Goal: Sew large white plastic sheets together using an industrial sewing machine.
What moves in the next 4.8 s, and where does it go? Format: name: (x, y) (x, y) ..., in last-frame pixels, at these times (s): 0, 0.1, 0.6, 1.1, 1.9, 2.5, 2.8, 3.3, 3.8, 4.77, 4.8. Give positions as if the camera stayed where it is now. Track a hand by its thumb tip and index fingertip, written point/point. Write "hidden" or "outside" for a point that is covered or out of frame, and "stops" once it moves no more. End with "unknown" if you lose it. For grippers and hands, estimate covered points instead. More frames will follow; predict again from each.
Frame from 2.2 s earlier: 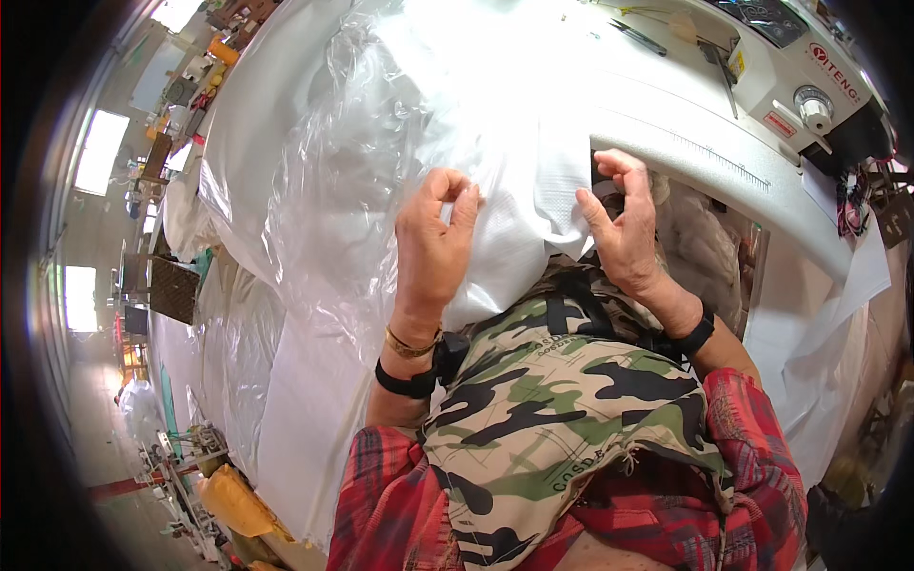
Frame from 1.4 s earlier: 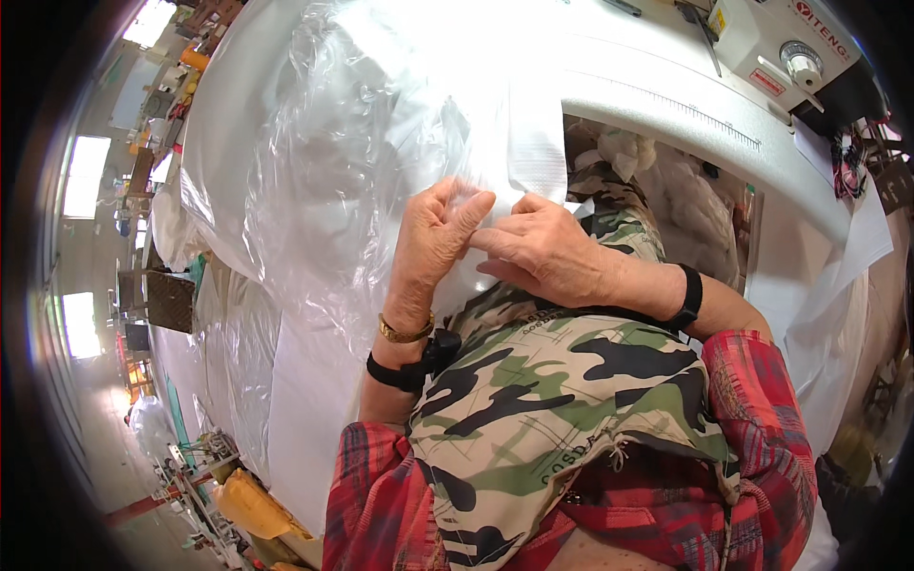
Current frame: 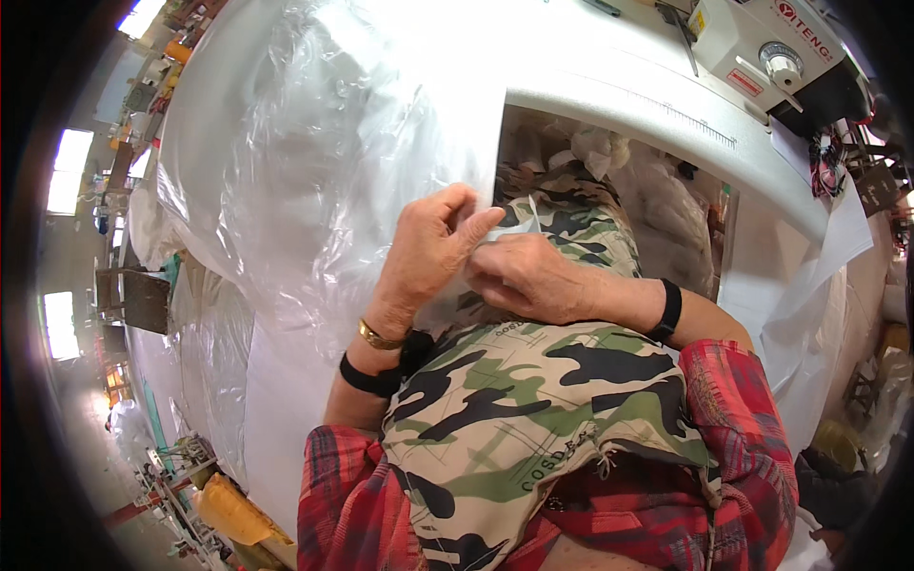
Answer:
white sheet layered with clear plastic film: (343, 150) (333, 157) (318, 119) (318, 134) (319, 152) (350, 84) (340, 75) (345, 90) (350, 130) (353, 153) (352, 154)
left hand: (479, 209)/(471, 215) (467, 216)/(462, 221) (437, 217)/(439, 216) (466, 233)/(462, 235) (437, 240)/(439, 194) (459, 188)/(469, 177) (465, 103)/(470, 106) (484, 45)/(497, 37) (463, 157)/(469, 136) (524, 273)/(485, 208) (527, 277)/(492, 211)
right hand: (481, 290)/(486, 278) (482, 296)/(479, 285) (386, 254)/(376, 234) (479, 97)/(477, 86) (498, 44)/(500, 39) (494, 50)/(512, 32) (488, 57)/(506, 28) (500, 29)/(511, 32) (527, 145)/(531, 121) (511, 208)/(499, 219) (512, 207)/(499, 220)

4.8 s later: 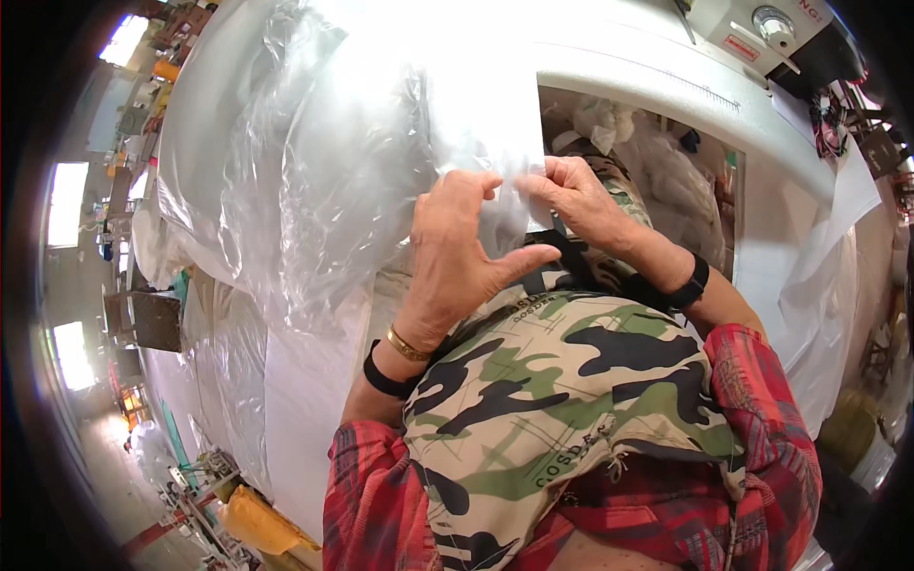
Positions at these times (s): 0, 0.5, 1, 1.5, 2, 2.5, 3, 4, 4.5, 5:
white sheet layered with clear plastic film: (350, 143) (349, 139) (348, 154) (350, 155) (349, 153) (352, 150) (355, 151) (342, 126) (337, 104) (332, 91)
left hand: (542, 250)/(500, 185) (521, 223)/(518, 224) (539, 274)/(530, 260) (494, 232)/(494, 208) (523, 273)/(524, 235) (473, 212)/(506, 205) (512, 195)/(521, 199) (544, 269)/(549, 266) (496, 245)/(509, 218) (494, 235)/(506, 227)
right hand: (519, 181)/(506, 196) (528, 184)/(514, 210) (520, 195)/(516, 226) (531, 174)/(523, 202) (516, 199)/(523, 233) (529, 206)/(547, 236) (530, 210)/(550, 235) (516, 194)/(509, 202) (499, 194)/(500, 210) (499, 20)/(514, 10)

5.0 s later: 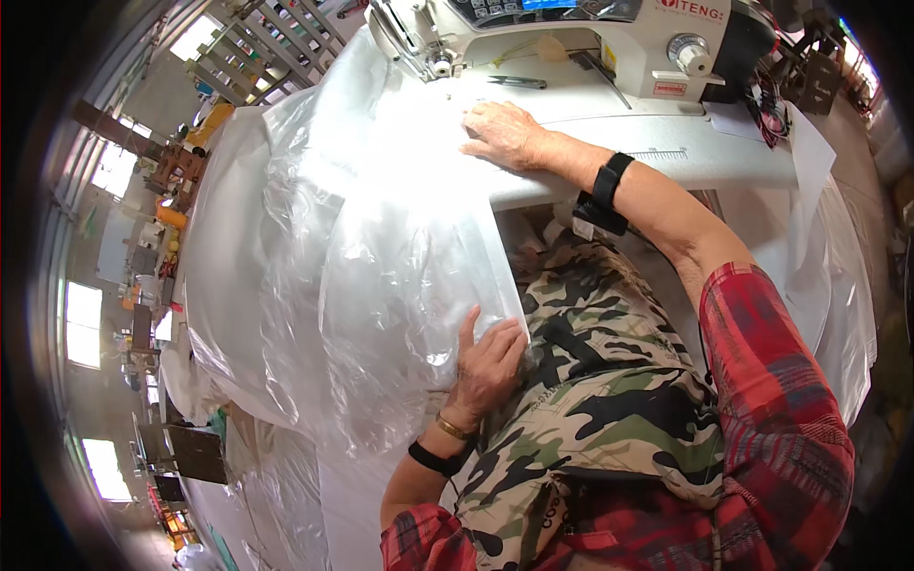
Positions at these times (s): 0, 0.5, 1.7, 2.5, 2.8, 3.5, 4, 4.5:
white sheet layered with clear plastic film: (343, 250) (335, 245) (311, 205) (304, 207) (303, 209) (310, 224) stops
left hand: (514, 347)/(522, 337) (483, 316)/(490, 312) (447, 135)/(439, 135) (445, 120)/(435, 127) (441, 130)/(438, 127) (449, 125)/(438, 124) (442, 130)/(437, 125) (438, 138)/(439, 140)
right hand: (465, 149)/(475, 134) (462, 159)/(464, 131) (459, 136)/(459, 132) (455, 128)/(456, 124) (456, 126)/(455, 125) (458, 122)/(467, 119) (466, 128)/(465, 127) (471, 132)/(471, 131)

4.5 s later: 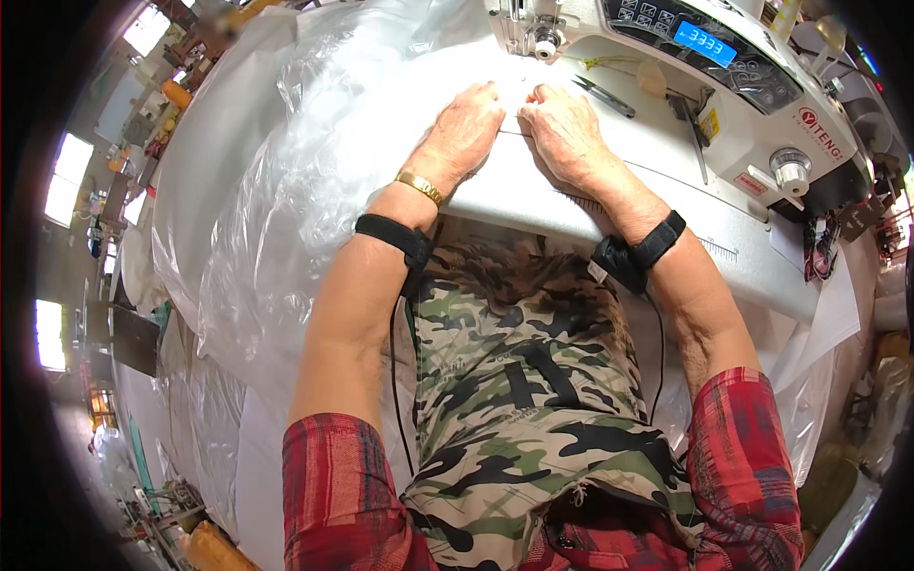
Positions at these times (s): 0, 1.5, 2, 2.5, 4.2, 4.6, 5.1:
white sheet layered with clear plastic film: (307, 164) (294, 193) (296, 186) (300, 180) (324, 195) (285, 238) (323, 240)
left hand: (494, 117)/(492, 119) (498, 88)/(503, 81) (505, 86)/(511, 76) (512, 84)/(519, 73) (198, 307)/(202, 288) unknown
right hand: (532, 126)/(532, 124) (536, 113)/(534, 103) (534, 109)/(537, 102) (537, 109)/(538, 102) (523, 136)/(532, 130) (436, 314)/(424, 283) (431, 285)/(419, 285)

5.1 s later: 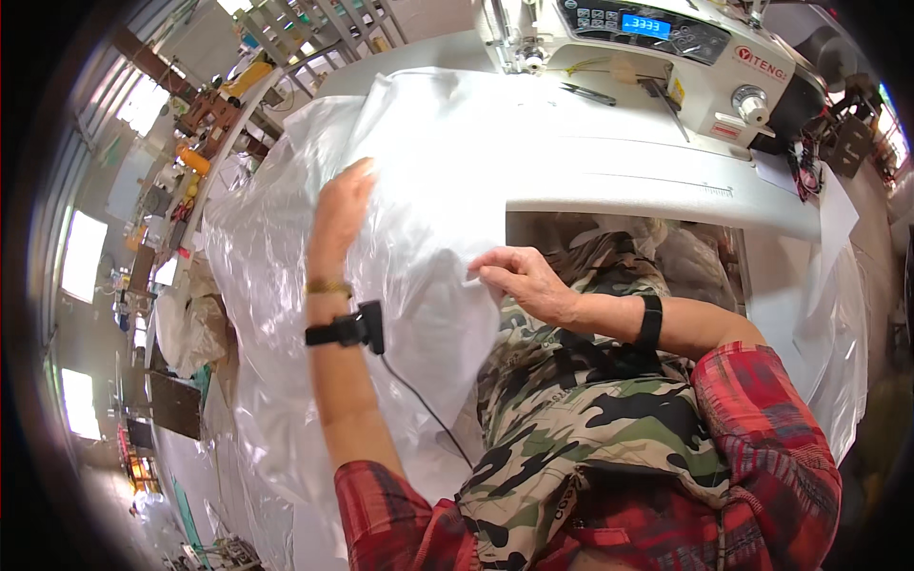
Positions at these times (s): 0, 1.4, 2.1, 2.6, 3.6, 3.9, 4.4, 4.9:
white sheet layered with clear plastic film: (378, 250) (405, 265) (405, 265) (405, 265) (398, 228) (399, 231) (401, 231) (393, 225)
left hand: (368, 176)/(369, 164) (247, 564)/(220, 493) outside unknown

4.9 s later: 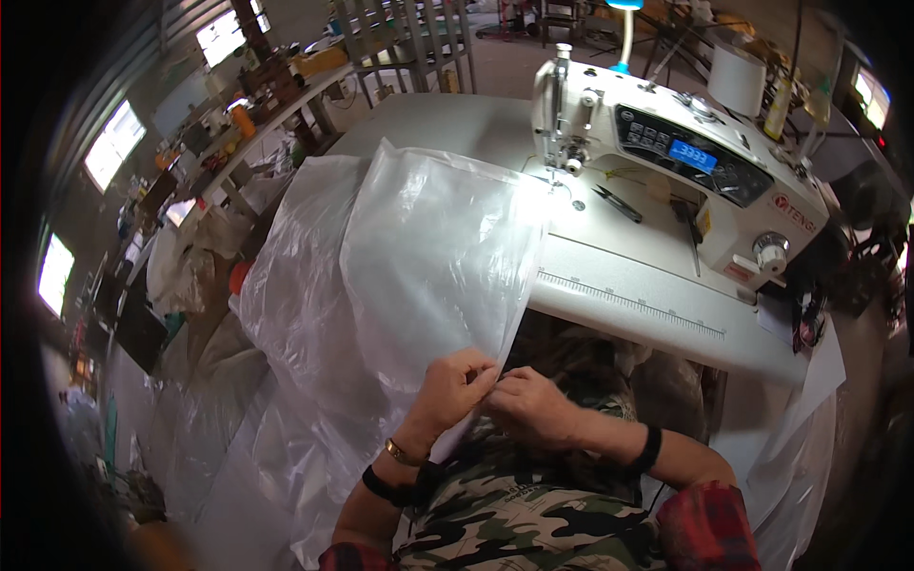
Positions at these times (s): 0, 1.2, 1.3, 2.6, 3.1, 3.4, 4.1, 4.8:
white sheet layered with clear plastic film: (393, 278) (393, 274) (395, 274) (400, 240) (380, 260) (385, 254) (400, 283) (403, 299)
left hand: (495, 374)/(494, 369) (488, 388)/(494, 365) (487, 388)/(493, 365) (430, 244)/(421, 222) (434, 242)/(428, 220) (437, 243)/(430, 220) (431, 242)/(425, 220) (496, 390)/(493, 388)
right hand: (499, 411)/(497, 398) (528, 248)/(540, 228) (525, 252)/(539, 228) (545, 225)/(544, 217) (435, 348)/(440, 341) (421, 354)/(427, 349) (537, 443)/(537, 436) (522, 453)/(525, 449)

